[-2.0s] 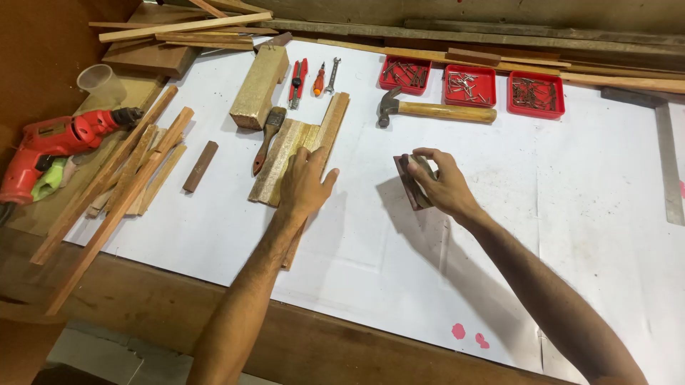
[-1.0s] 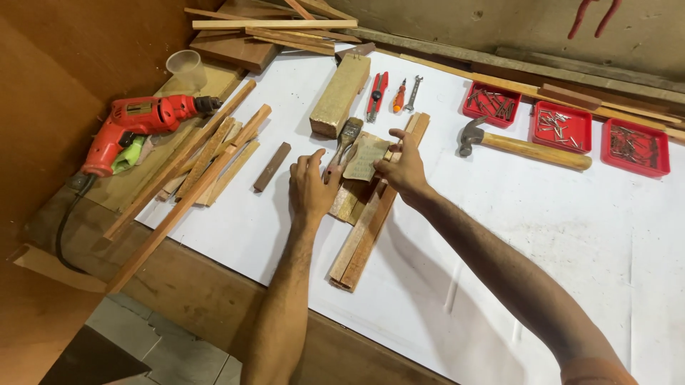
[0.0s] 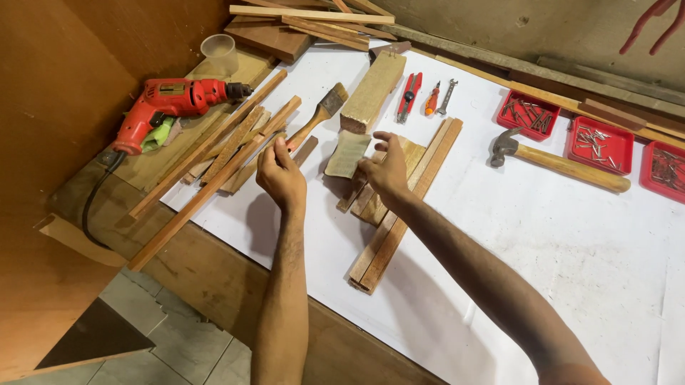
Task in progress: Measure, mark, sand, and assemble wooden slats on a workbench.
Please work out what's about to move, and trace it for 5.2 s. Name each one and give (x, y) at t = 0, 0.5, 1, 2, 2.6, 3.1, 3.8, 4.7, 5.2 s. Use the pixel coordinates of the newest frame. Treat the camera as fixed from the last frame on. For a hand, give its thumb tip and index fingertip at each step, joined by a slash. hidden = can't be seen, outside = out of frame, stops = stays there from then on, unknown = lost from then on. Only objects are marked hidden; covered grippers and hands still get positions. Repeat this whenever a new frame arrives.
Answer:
piece of sandpaper: (347, 155) (357, 169) stops
paintbrush with reddish-brown handle: (316, 119) (375, 137) (480, 206) (466, 234) (502, 274) (574, 256) (573, 280) (565, 331) (590, 355)
left hand: (281, 139)/(284, 143) (345, 138)/(344, 145) (442, 187)/(435, 183) (454, 214)/(448, 211) (479, 230)/(473, 228) (484, 238)/(480, 236) (514, 263)/(507, 257) (545, 287)/(538, 280) (548, 290)/(541, 283)
right hand: (363, 161)/(375, 136) (377, 165)/(372, 121) (475, 215)/(472, 206) (467, 240)/(464, 233) (505, 285)/(499, 274) (572, 265)/(569, 256) (579, 291)/(572, 279) (578, 342)/(570, 328) (604, 372)/(591, 357)

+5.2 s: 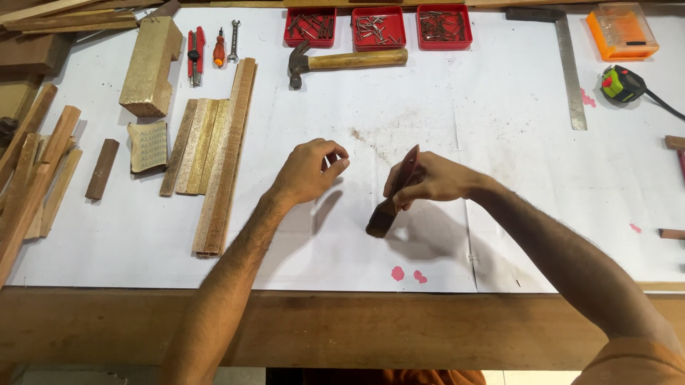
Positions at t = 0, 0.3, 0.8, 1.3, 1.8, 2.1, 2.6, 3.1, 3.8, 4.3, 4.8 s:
paintbrush with reddish-brown handle: (394, 195) (424, 132) (455, 162) (479, 170) (461, 188) (427, 153) (434, 158) (527, 114) (525, 113) (437, 117) (472, 135)
left hand: (346, 163)/(344, 160) (357, 162)/(355, 161) (384, 162)/(381, 160) (402, 167)/(398, 167) (388, 163)/(385, 162) (391, 166)/(388, 164) (399, 153)/(397, 149) (441, 139)/(437, 138) (430, 134)/(428, 133) (424, 137)/(422, 134) (436, 141)/(434, 139)
right hand: (397, 201)/(391, 196) (423, 142)/(419, 134) (462, 173)/(452, 165) (482, 182)/(472, 176) (465, 193)/(452, 189) (432, 163)/(424, 158) (436, 166)/(429, 162) (531, 118)/(531, 114) (527, 129)/(533, 121) (440, 124)/(443, 124) (481, 154)/(481, 151)

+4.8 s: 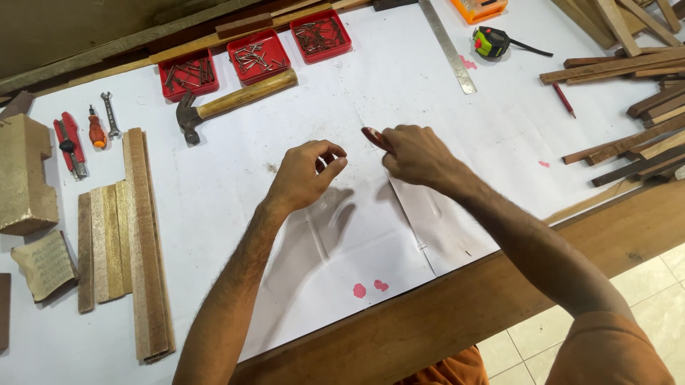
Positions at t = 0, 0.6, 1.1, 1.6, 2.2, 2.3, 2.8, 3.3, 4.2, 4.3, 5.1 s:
paintbrush with reddish-brown handle: (379, 140) (375, 139) (429, 73) (323, 137) (359, 90) (335, 99) (341, 86) (344, 86) (304, 147) (306, 114) (290, 99)
left hand: (345, 160)/(343, 157) (336, 162)/(335, 158) (341, 157)/(339, 154) (319, 159)/(317, 154) (311, 156)/(311, 155) (307, 157)/(306, 154) (293, 156)/(293, 155) (289, 152)/(290, 152) (267, 158)/(268, 155) (265, 157)/(265, 156) (245, 157)/(248, 154)
right hand: (393, 155)/(393, 152) (390, 156)/(394, 147) (429, 96)/(435, 78) (333, 148)/(333, 139) (368, 102)/(365, 93) (342, 114)/(342, 110) (349, 97)/(346, 88) (343, 89)/(336, 87) (303, 151)/(301, 150) (308, 122)/(299, 121) (290, 104)/(283, 103)

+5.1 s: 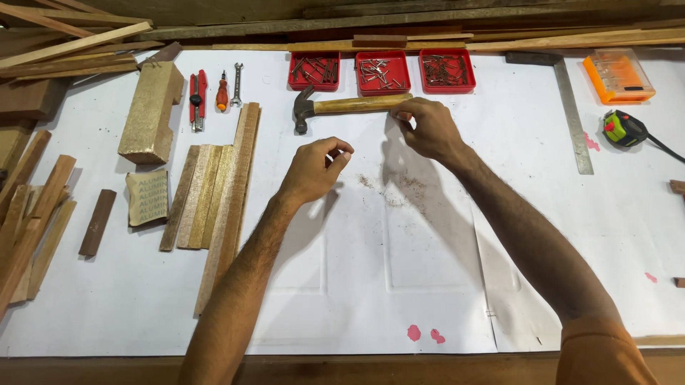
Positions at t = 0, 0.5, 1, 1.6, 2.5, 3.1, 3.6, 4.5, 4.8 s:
paintbrush with reddish-brown handle: (402, 115) (361, 124) (335, 132) (330, 140) (366, 141) (400, 158) (388, 153) (421, 220) (391, 146)
left hand: (348, 155)/(349, 154) (315, 146)/(320, 145) (299, 148)/(302, 146) (292, 153)/(295, 150) (290, 162)/(291, 159) (310, 166)/(311, 163) (340, 172)/(339, 169) (382, 229)/(380, 222) (359, 182)/(358, 176)
right hand: (400, 120)/(393, 117) (363, 131)/(352, 123) (334, 140)/(324, 138) (335, 152)/(324, 145) (362, 147)/(364, 146) (392, 158)/(397, 158) (375, 158)/(382, 156) (406, 231)/(411, 222) (376, 147)/(376, 143)

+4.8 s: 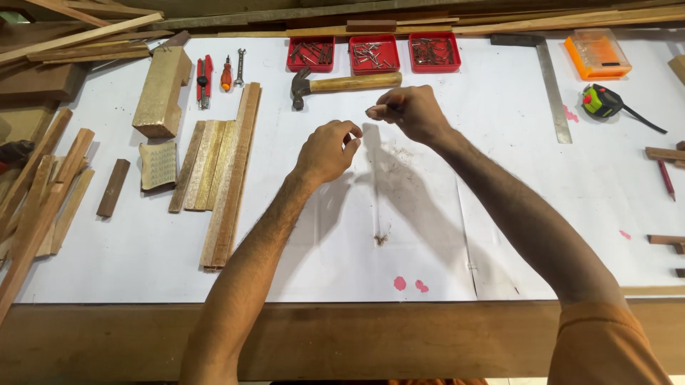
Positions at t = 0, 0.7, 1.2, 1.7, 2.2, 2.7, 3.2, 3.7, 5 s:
paintbrush with reddish-brown handle: (385, 109) (382, 207) (405, 133) (402, 160) (404, 245) (421, 141) (417, 197) (367, 247) (350, 244)
left hand: (357, 142)/(356, 138) (351, 157)/(350, 155) (362, 151)/(363, 147) (370, 149)/(370, 147) (382, 187)/(381, 184) (406, 159)/(406, 135) (412, 210)/(411, 201) (364, 269)/(364, 253) (347, 267)/(346, 252)
right hand: (372, 109)/(372, 108) (382, 223)/(379, 209) (404, 144)/(397, 132) (400, 170)/(397, 162) (407, 252)/(399, 243) (417, 149)/(412, 140) (416, 204)/(415, 201) (360, 264)/(368, 260) (344, 252)/(347, 247)

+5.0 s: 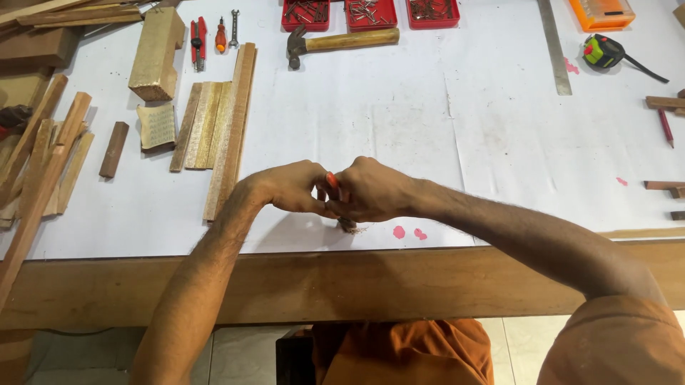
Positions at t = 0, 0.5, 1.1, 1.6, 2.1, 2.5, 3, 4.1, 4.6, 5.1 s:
paintbrush with reddish-brown handle: (338, 196) (418, 131) (334, 190) (400, 84) (350, 143) (373, 121) (350, 123) (322, 181) (368, 164) (255, 200)
left hand: (337, 219)/(336, 207) (420, 143)/(428, 131) (333, 216)/(331, 205) (340, 131)/(341, 119) (321, 129)/(322, 119) (310, 134)/(312, 126) (299, 142)/(300, 133) (324, 147)/(325, 139) (305, 156)/(306, 146) (267, 155)/(270, 147)
right hand: (331, 204)/(336, 199) (415, 137)/(409, 134) (328, 201)/(338, 197) (391, 91)/(390, 88) (339, 160)/(348, 163) (369, 127)/(365, 125) (342, 130)/(344, 127) (317, 182)/(334, 186) (373, 166)/(385, 176) (263, 205)/(274, 204)

